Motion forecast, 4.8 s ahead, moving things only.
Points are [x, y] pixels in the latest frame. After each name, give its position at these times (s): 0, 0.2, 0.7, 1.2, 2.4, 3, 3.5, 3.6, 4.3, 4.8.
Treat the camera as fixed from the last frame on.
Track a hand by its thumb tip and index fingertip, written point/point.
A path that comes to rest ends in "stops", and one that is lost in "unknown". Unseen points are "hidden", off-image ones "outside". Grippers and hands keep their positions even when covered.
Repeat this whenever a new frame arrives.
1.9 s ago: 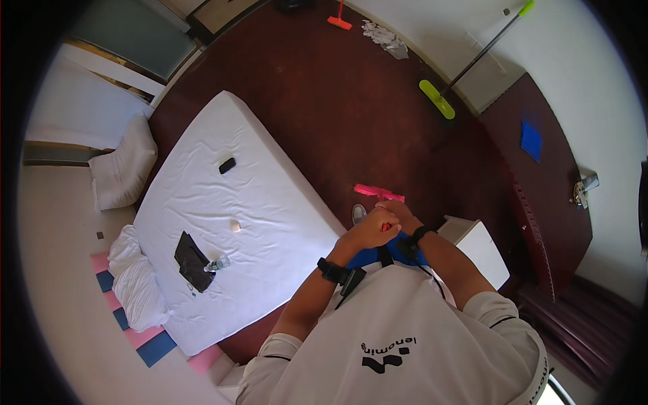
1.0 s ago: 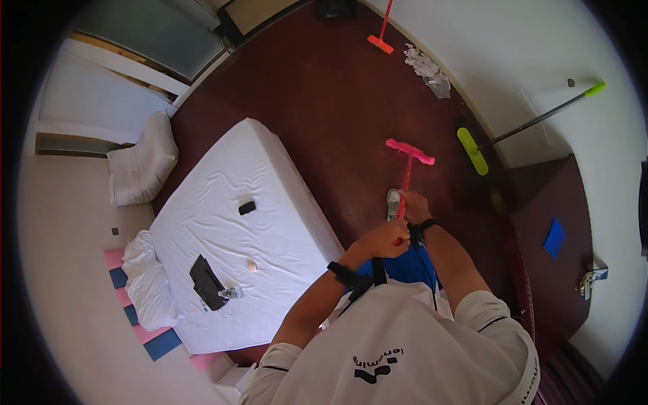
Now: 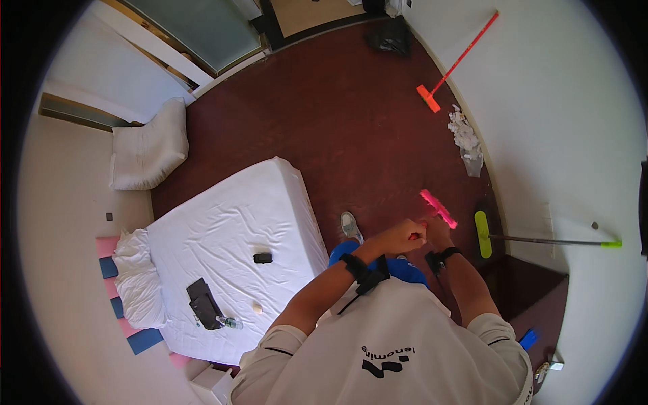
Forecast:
pink broom with red handle: [438, 209] [434, 188] [289, 106] [360, 81] [339, 65] [218, 49] [281, 55] [286, 52] [216, 69] [155, 94]
left hand: [426, 241]/[421, 244] [397, 198]/[394, 205] [317, 136]/[310, 141] [326, 79]/[324, 85] [282, 56]/[278, 63] [254, 36]/[249, 41] [246, 41]/[247, 45] [247, 39]/[247, 43] [198, 51]/[201, 55] [167, 62]/[168, 66]
right hand: [423, 227]/[425, 226] [415, 204]/[418, 203] [305, 140]/[314, 140] [344, 111]/[349, 114] [326, 91]/[331, 91] [244, 57]/[246, 59] [286, 70]/[290, 72] [290, 73]/[294, 74] [223, 72]/[221, 72] [177, 87]/[173, 85]

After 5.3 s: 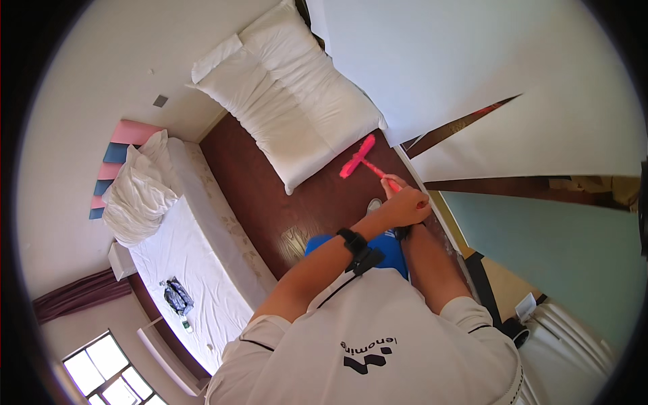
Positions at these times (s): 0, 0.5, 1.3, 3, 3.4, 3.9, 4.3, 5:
pink broom with red handle: [359, 158] [383, 156] [413, 298] [469, 310] [424, 356] [416, 396] [396, 401] outside
left hand: [430, 208]/[420, 210] [438, 220]/[431, 219] [396, 289]/[387, 287] [410, 377]/[409, 369] [401, 377]/[404, 371] outside outside outside
right hand: [388, 186]/[391, 180] [406, 197]/[409, 191] [397, 277]/[400, 276] [433, 309]/[435, 309] [406, 333]/[405, 333] [400, 378]/[400, 377] [389, 381]/[389, 380] [355, 383]/[357, 383]

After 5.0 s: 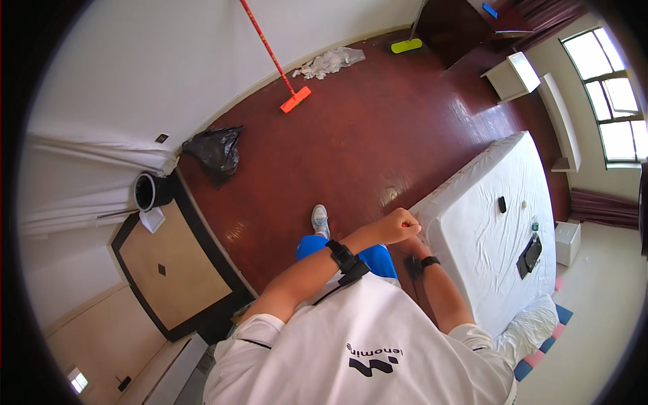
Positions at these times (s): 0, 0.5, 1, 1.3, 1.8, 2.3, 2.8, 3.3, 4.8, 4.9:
pink broom with red handle: [349, 158] [356, 100] [439, 172] [404, 82] [473, 140] [419, 57] [498, 104] [487, 63] [541, 103] [541, 103]
left hand: [421, 230]/[406, 232] [405, 223]/[390, 221] [422, 134]/[408, 141] [445, 166]/[434, 162] [463, 121]/[453, 120] [474, 102]/[466, 101] [492, 93]/[485, 91] [517, 104]/[514, 102] [558, 110]/[553, 106] [559, 111]/[554, 108]
right hand: [391, 239]/[388, 234] [369, 166]/[368, 162] [399, 163]/[396, 161] [394, 132]/[394, 130] [438, 141]/[441, 141] [425, 99]/[425, 96] [464, 104]/[464, 111] [480, 85]/[477, 88] [525, 107]/[523, 108] [525, 108]/[523, 110]

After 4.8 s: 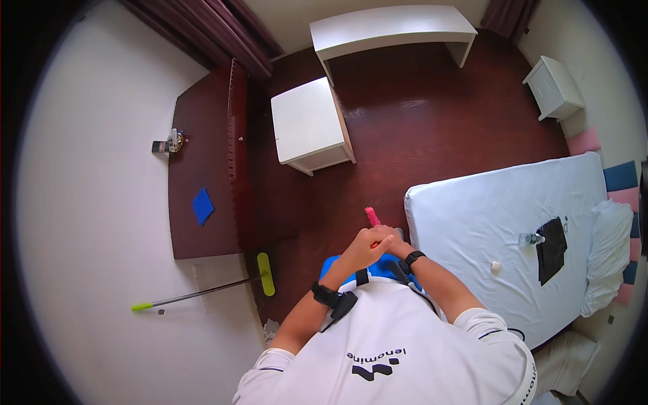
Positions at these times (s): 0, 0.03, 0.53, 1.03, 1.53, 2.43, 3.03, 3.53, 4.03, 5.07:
pink broom with red handle: [374, 219] [374, 216] [376, 187] [363, 126] [435, 124] [479, 110] [490, 77] [488, 40] [537, 103] [504, 30]
left hand: [396, 237]/[386, 245] [400, 234]/[389, 241] [430, 195]/[416, 200] [400, 140]/[387, 143] [408, 129]/[397, 129] [473, 101]/[465, 102] [493, 63]/[485, 63] [510, 65]/[504, 63] [540, 84]/[534, 82] [526, 33]/[522, 34]
right hand: [372, 240]/[374, 238] [375, 239]/[376, 237] [396, 210]/[395, 207] [381, 159]/[382, 155] [413, 146]/[416, 144] [459, 131]/[461, 130] [471, 92]/[472, 96] [487, 65]/[489, 67] [519, 110]/[517, 116] [510, 48]/[507, 54]

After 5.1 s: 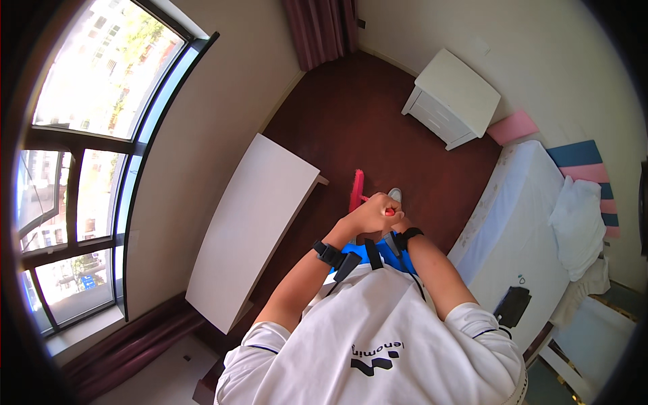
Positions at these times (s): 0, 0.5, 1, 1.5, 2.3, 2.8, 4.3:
pink broom with red handle: [357, 192] [391, 152] [399, 90] [368, 72] [324, 57] [336, 84] [376, 220]
left hand: [404, 216]/[397, 219] [450, 157]/[442, 162] [438, 124]/[436, 125] [409, 56]/[405, 66] [346, 51]/[348, 56] [356, 59]/[358, 66] [377, 182]/[381, 184]
right hand: [381, 204]/[381, 204] [413, 164]/[425, 161] [409, 121]/[410, 120] [395, 85]/[394, 83] [344, 75]/[339, 76] [352, 95]/[348, 96] [372, 192]/[368, 190]

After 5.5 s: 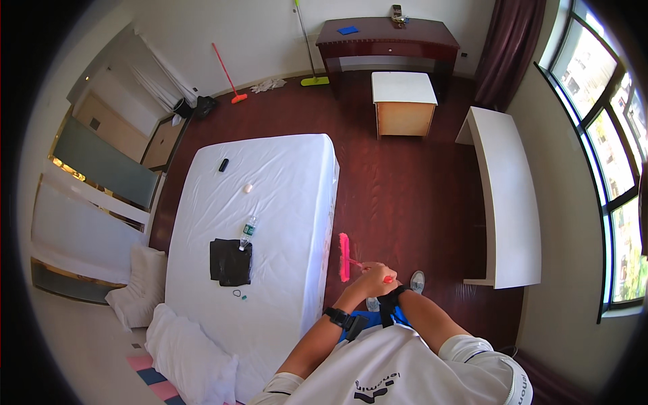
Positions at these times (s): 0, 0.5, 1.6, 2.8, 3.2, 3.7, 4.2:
pink broom with red handle: [345, 258] [436, 238] [448, 218] [468, 175] [478, 188] [398, 149] [374, 141]
left hand: [398, 283]/[392, 283] [440, 267]/[436, 268] [450, 223]/[443, 228] [460, 183]/[457, 187] [465, 184]/[461, 189] [424, 154]/[418, 157] [411, 157]/[407, 159]
right hand: [369, 275]/[370, 271] [424, 263]/[423, 261] [430, 236]/[430, 234] [449, 198]/[449, 197] [453, 204]/[452, 204] [403, 180]/[401, 178] [390, 172]/[388, 170]

